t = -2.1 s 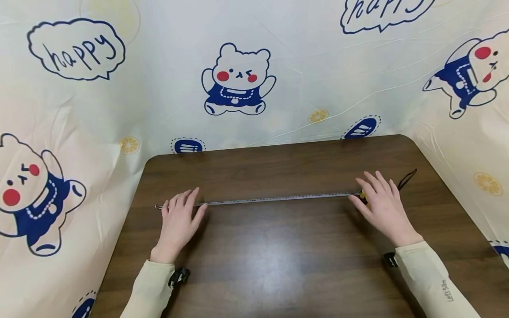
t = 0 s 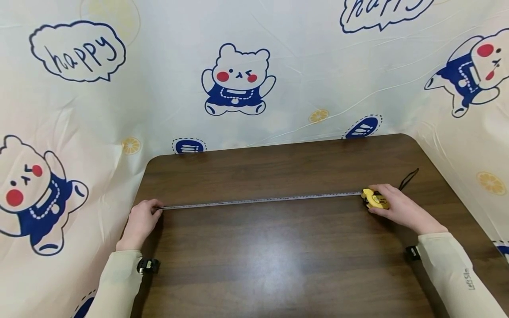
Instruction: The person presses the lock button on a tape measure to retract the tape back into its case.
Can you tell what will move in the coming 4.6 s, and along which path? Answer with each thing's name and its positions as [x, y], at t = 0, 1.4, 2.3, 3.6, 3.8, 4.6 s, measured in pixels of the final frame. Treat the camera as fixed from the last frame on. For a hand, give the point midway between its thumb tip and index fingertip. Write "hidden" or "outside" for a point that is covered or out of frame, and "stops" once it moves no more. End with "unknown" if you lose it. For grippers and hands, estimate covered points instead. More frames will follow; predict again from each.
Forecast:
yellow and black tape measure: [375, 200] [382, 191] [383, 193] stops

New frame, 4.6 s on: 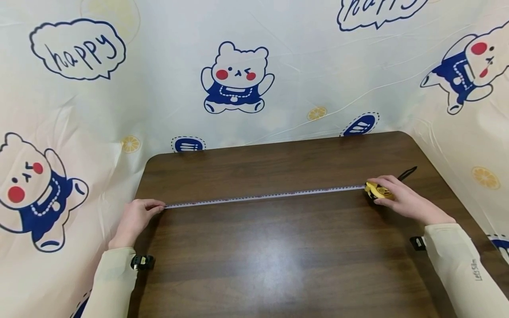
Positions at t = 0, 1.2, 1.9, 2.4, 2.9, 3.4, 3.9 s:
yellow and black tape measure: [378, 192] [375, 192] [373, 192] [371, 193] [368, 193] [366, 193] [364, 194]
left hand: [155, 207] [159, 206] [164, 206] [166, 206] [169, 205] [172, 205] [174, 205]
right hand: [365, 192] [362, 193] [360, 192] [357, 193] [354, 193] stops

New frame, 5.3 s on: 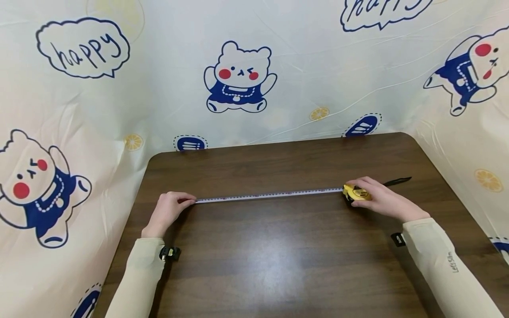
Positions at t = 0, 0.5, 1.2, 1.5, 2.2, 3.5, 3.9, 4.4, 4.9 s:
yellow and black tape measure: [356, 194] [355, 195] [351, 195] [348, 195] [343, 195] [337, 195] [335, 195] [331, 196] [328, 195]
left hand: [187, 201] [189, 200] [196, 199] [199, 198] [203, 197] [216, 196] [218, 197] [220, 197] [223, 197]
right hand: [342, 195] [341, 195] [337, 195] [335, 195] [329, 195] [323, 195] [320, 195] [317, 194] [314, 195]

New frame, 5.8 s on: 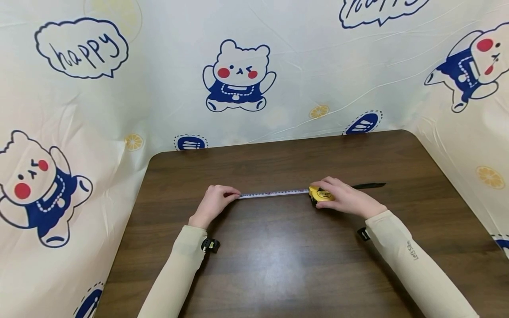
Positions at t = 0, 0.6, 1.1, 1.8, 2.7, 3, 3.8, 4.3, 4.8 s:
yellow and black tape measure: [321, 196] [317, 198] [314, 197] [309, 198] [302, 201] [298, 201] [293, 202] [290, 203] [297, 203]
left hand: [232, 196] [238, 196] [243, 196] [249, 195] [258, 196] [261, 197] [270, 196] [273, 196] [266, 194]
right hand: [307, 196] [303, 198] [300, 198] [296, 199] [289, 202] [285, 201] [280, 204] [277, 206] [284, 204]

